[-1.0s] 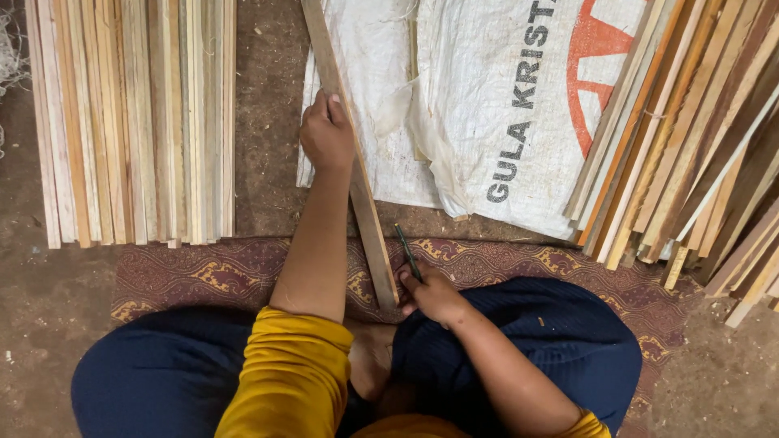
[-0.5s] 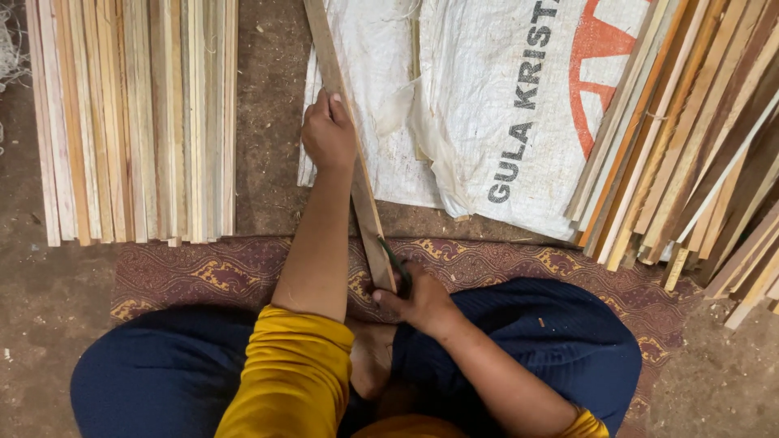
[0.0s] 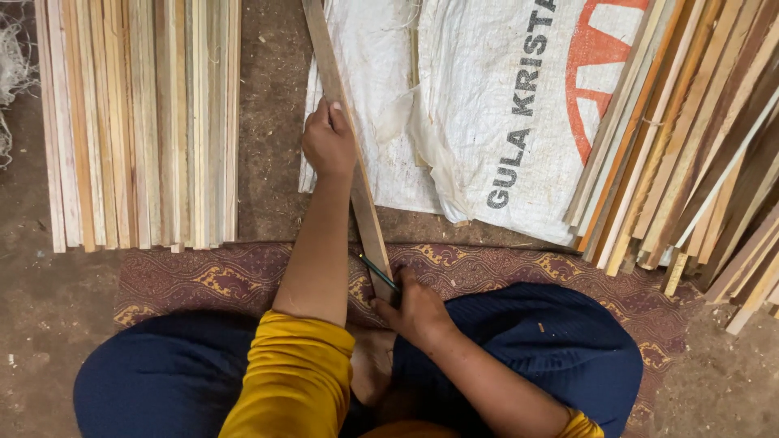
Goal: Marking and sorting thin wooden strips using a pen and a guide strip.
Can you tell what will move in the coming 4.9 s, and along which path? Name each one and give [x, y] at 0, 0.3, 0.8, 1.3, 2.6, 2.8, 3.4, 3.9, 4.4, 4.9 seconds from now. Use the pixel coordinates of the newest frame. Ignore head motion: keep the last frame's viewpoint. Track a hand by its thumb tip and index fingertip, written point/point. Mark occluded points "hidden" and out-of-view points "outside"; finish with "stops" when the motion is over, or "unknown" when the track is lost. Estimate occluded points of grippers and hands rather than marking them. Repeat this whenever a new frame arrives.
dark green pen: [381, 274] [380, 273] [381, 273] [382, 271] [382, 271] [384, 272] [389, 266] [409, 254] stops
right hand: [374, 306]/[397, 284] [376, 306]/[398, 284] [377, 304]/[398, 282] [379, 301]/[399, 282] [378, 302]/[397, 284] [380, 299]/[399, 283] [387, 290]/[400, 283] [402, 298]/[396, 282] stops

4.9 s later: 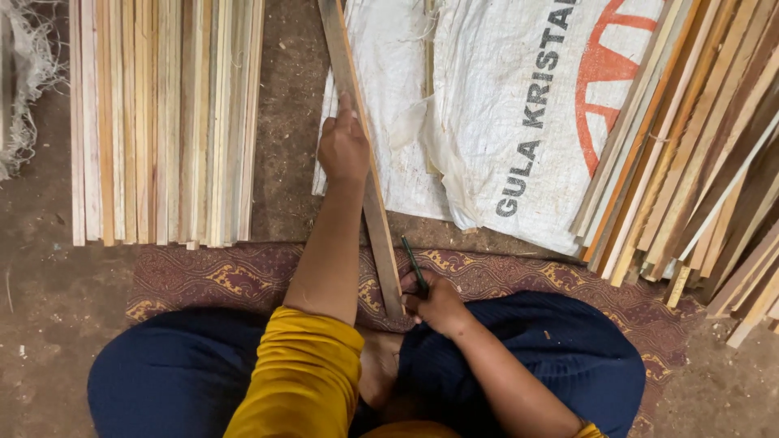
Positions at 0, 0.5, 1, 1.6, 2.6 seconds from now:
long flat wooden guide strip: [363, 152] [368, 160] [366, 162] [371, 163] [373, 165]
dark green pen: [414, 264] [446, 96] outside [392, 73] [432, 274]
right hand: [407, 303]/[404, 290] [430, 85]/[397, 101] outside [365, 72]/[363, 75] [405, 262]/[398, 253]

